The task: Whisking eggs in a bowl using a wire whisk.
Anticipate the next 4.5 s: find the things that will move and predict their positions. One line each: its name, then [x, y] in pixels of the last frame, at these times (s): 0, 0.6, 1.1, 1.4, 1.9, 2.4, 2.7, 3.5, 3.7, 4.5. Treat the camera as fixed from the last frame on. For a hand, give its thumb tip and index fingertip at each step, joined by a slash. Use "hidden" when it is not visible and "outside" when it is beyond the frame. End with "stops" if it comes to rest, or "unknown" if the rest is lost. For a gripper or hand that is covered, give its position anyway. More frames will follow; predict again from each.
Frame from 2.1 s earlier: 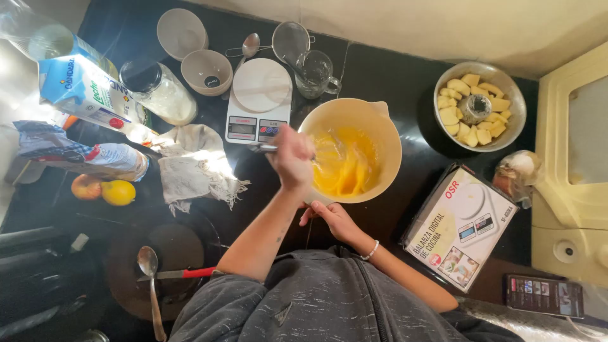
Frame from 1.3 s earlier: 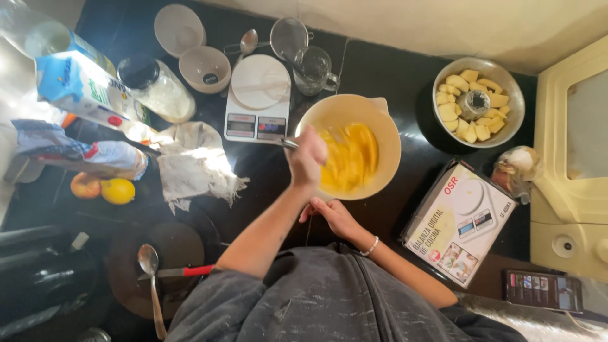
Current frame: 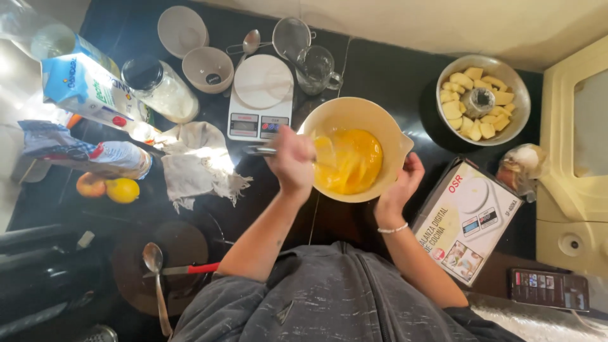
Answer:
metal wire whisk: [304, 153] [314, 158] [319, 153] [318, 150] [294, 138] [311, 164] [309, 159] [318, 154] [297, 139] [310, 158]
left hand: [283, 129]/[295, 160] [293, 127]/[302, 158] [300, 127]/[311, 152] [301, 122]/[311, 152] [269, 121]/[286, 146] [300, 130]/[304, 161] [299, 124]/[305, 160] [299, 122]/[306, 154] [280, 117]/[294, 143] [288, 127]/[299, 156]
right hand: [399, 167]/[414, 152] [401, 155]/[403, 142] [398, 162]/[403, 149] [397, 162]/[404, 149] [397, 165]/[403, 151] [395, 164]/[402, 152] [396, 165]/[403, 151] [395, 167]/[402, 154] [391, 172]/[398, 161] [325, 204]/[312, 211]

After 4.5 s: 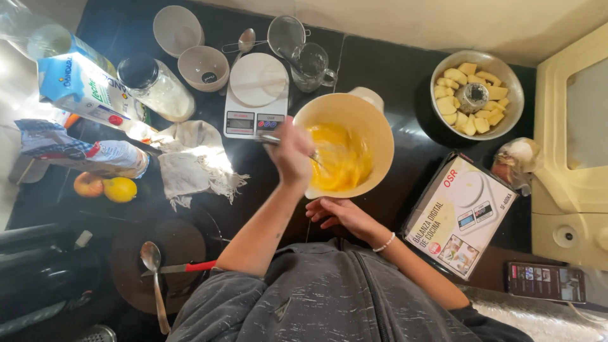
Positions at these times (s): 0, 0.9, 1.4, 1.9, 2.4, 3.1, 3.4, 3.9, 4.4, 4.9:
metal wire whisk: [306, 151] [325, 157] [299, 135] [294, 141] [314, 153] [292, 127] [293, 137] [327, 157] [286, 137] [311, 155]
left hand: [284, 121]/[295, 150] [312, 121]/[314, 154] [276, 112]/[288, 140] [264, 116]/[280, 143] [304, 118]/[307, 150] [264, 109]/[280, 132] [268, 127]/[286, 149] [306, 127]/[312, 157] [272, 116]/[293, 139] [289, 126]/[302, 155]
right hand: [322, 198]/[310, 205] [345, 188]/[330, 199] [384, 163]/[369, 189] [389, 133]/[395, 123] [384, 154]/[401, 148] [385, 155]/[409, 155] [388, 157]/[407, 145] [386, 155]/[403, 140] [380, 159]/[406, 151] [384, 154]/[405, 146]

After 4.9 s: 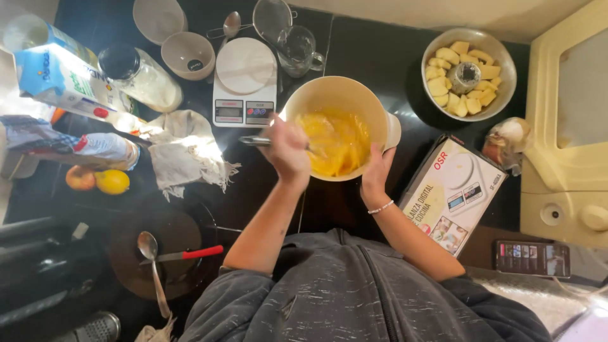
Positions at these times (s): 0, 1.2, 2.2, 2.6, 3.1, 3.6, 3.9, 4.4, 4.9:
metal wire whisk: [296, 144] [311, 141] [293, 130] [295, 133] [291, 142] [302, 147] [303, 142] [292, 134] [317, 150]
left hand: [273, 116]/[288, 145] [292, 106]/[299, 138] [263, 103]/[281, 131] [275, 109]/[290, 132] [257, 115]/[275, 142] [297, 111]/[298, 145] [281, 105]/[289, 137] [268, 110]/[285, 132] [307, 110]/[308, 143]
right hand: [373, 141]/[395, 132] [387, 139]/[396, 129] [386, 140]/[397, 130] [389, 144]/[400, 135] [389, 145]/[401, 136] [387, 145]/[397, 134] [385, 145]/[397, 134] stops

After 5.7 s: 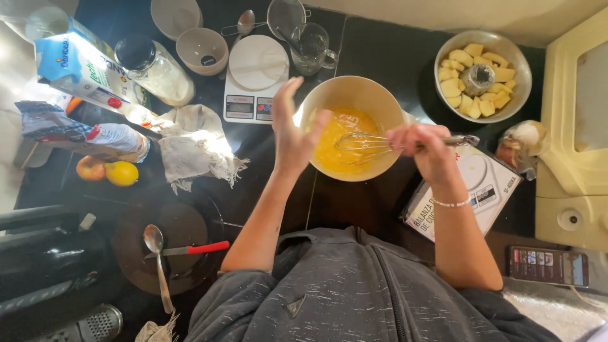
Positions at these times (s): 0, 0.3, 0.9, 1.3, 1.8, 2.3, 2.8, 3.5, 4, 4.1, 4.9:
metal wire whisk: [399, 143] [411, 126] [391, 117] [396, 129] [399, 116] [412, 126] [395, 132] [426, 117] [401, 124] [424, 113] [406, 122]
cream plastic mixing bowl: [351, 128] [354, 127] [352, 126] [355, 130] [357, 129] [361, 136] [361, 132] [363, 124] [363, 123] [364, 123] [360, 127]
left hand: [328, 111]/[300, 78] [307, 142]/[288, 106] [305, 142]/[299, 107] [306, 138]/[301, 108] [302, 126]/[305, 119] [310, 126]/[301, 135] [313, 113]/[317, 96] [317, 126]/[308, 113] [314, 104]/[318, 90] [314, 108]/[317, 93] [315, 117]/[310, 104]
right hand: [418, 125]/[411, 154] [467, 114]/[440, 125] [438, 87]/[421, 113] [440, 85]/[429, 114] [451, 91]/[428, 111] [469, 92]/[452, 118] [438, 96]/[425, 126] [488, 90]/[466, 117] [444, 89]/[432, 118] [485, 82]/[463, 110] [456, 83]/[440, 107]

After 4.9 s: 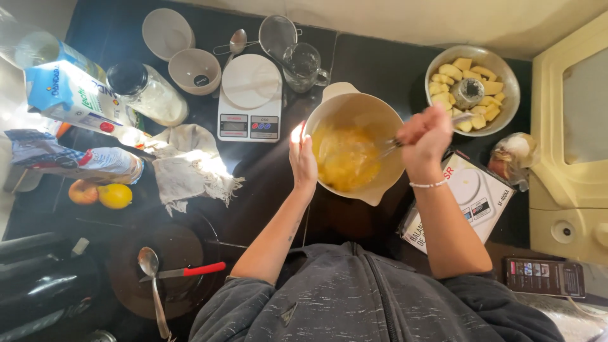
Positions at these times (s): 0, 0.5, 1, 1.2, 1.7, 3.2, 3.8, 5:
left hand: [309, 137]/[304, 123] [308, 137]/[304, 125] [308, 134]/[300, 124] [305, 135]/[301, 120] [311, 149]/[297, 138] [310, 144]/[308, 156] [315, 119]/[323, 104] [306, 143]/[304, 127]
right hand: [447, 104]/[432, 128] [454, 106]/[436, 127] [460, 106]/[441, 129] [432, 108]/[423, 130] [439, 112]/[421, 132] [436, 105]/[424, 130] [428, 105]/[423, 136] [437, 96]/[432, 123]

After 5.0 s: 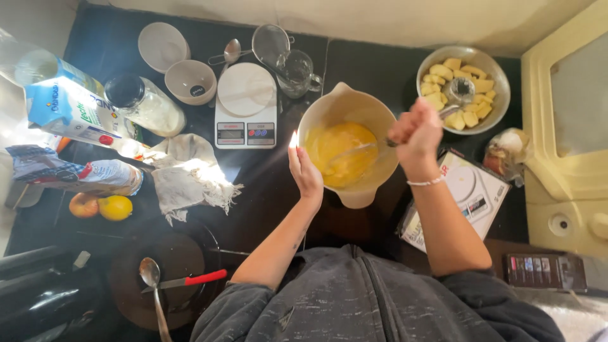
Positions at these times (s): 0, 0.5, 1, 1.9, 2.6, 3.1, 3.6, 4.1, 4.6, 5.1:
metal wire whisk: [395, 141] [381, 140] [402, 121] [411, 122] [384, 144] [405, 118] [403, 139] [387, 140] [408, 126] [405, 135]
left hand: [302, 148]/[300, 133] [306, 131]/[305, 110] [304, 142]/[298, 128] [303, 126]/[304, 116] [302, 130]/[300, 116] [304, 150]/[294, 139] [289, 123]/[276, 113] [309, 137]/[304, 121] [290, 133]/[281, 124] [305, 125]/[307, 113]
right hand: [428, 98]/[425, 123] [416, 109]/[410, 135] [460, 97]/[440, 125] [470, 99]/[447, 127] [417, 118]/[412, 144] [464, 98]/[444, 124] [450, 102]/[438, 130] [426, 112]/[417, 139] [460, 103]/[433, 126] [458, 100]/[438, 129]

